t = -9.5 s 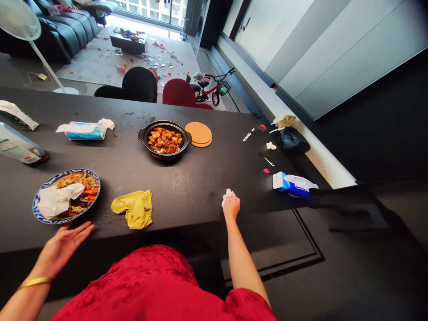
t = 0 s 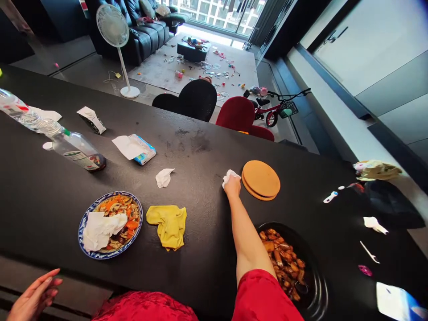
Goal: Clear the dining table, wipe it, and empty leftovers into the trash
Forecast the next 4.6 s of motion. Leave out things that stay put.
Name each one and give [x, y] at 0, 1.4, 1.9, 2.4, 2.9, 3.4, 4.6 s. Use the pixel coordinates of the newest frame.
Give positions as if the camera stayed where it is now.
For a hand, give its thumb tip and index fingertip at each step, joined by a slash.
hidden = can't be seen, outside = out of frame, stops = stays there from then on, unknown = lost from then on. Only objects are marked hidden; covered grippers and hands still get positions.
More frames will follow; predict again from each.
yellow cleaning cloth: [168, 225] [170, 214] [134, 248] [128, 262] [127, 273] [129, 263] [134, 263]
crumpled white wipe: [230, 178] [213, 236] [170, 217] [181, 220] [162, 166] [164, 245] [147, 221]
small crumpled white tissue: [165, 177] [165, 177] [165, 177] [165, 177] [159, 170] hidden hidden
left hand: [56, 277]/[57, 272] [176, 238]/[179, 227] [129, 272]/[137, 265] [120, 284]/[124, 270] [114, 292]/[119, 277] [122, 281]/[124, 266] [117, 288]/[125, 268]
right hand: [226, 178]/[226, 176] [215, 236]/[212, 227] [168, 229]/[163, 221] [182, 217]/[177, 212] [161, 174]/[158, 168] [171, 247]/[159, 244] [153, 230]/[147, 219]

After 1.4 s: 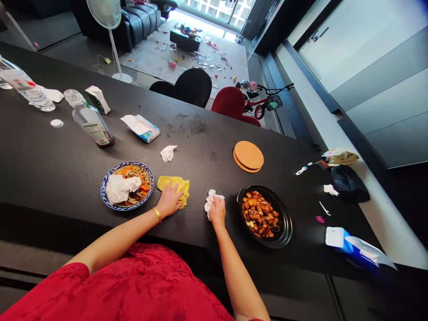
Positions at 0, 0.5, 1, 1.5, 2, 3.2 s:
yellow cleaning cloth: [174, 188] [145, 215] [142, 224] [142, 232] [144, 224] [149, 221]
crumpled white wipe: [212, 202] [176, 188] [186, 189] [167, 146] [173, 209] [164, 180]
left hand: [182, 203]/[185, 195] [147, 227]/[152, 223] [143, 231]/[142, 225] [139, 235]/[139, 229] [145, 227]/[143, 221] [146, 227]/[147, 218]
right hand: [215, 202]/[211, 196] [175, 197]/[170, 191] [187, 186]/[182, 183] [166, 153]/[163, 148] [178, 210]/[168, 208] [170, 187]/[164, 180]

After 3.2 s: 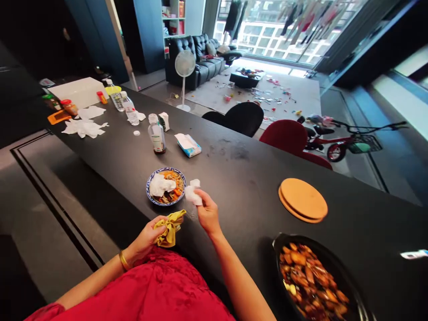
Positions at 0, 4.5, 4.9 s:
yellow cleaning cloth: [170, 228] [257, 151] [274, 195]
left hand: [167, 227]/[170, 221] [265, 158]/[263, 155] [278, 205]/[282, 201]

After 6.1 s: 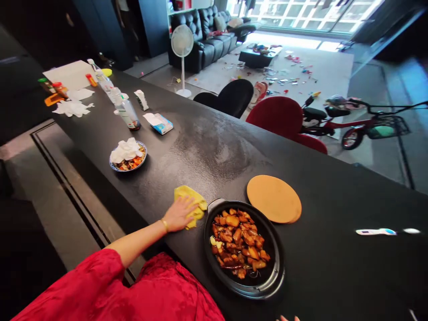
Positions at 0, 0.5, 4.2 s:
black pot of braised food: [243, 247] [237, 245] [230, 227]
yellow cleaning cloth: [191, 204] [177, 185] [328, 228]
left hand: [191, 208]/[195, 197] [183, 196]/[185, 187] [337, 245]/[338, 234]

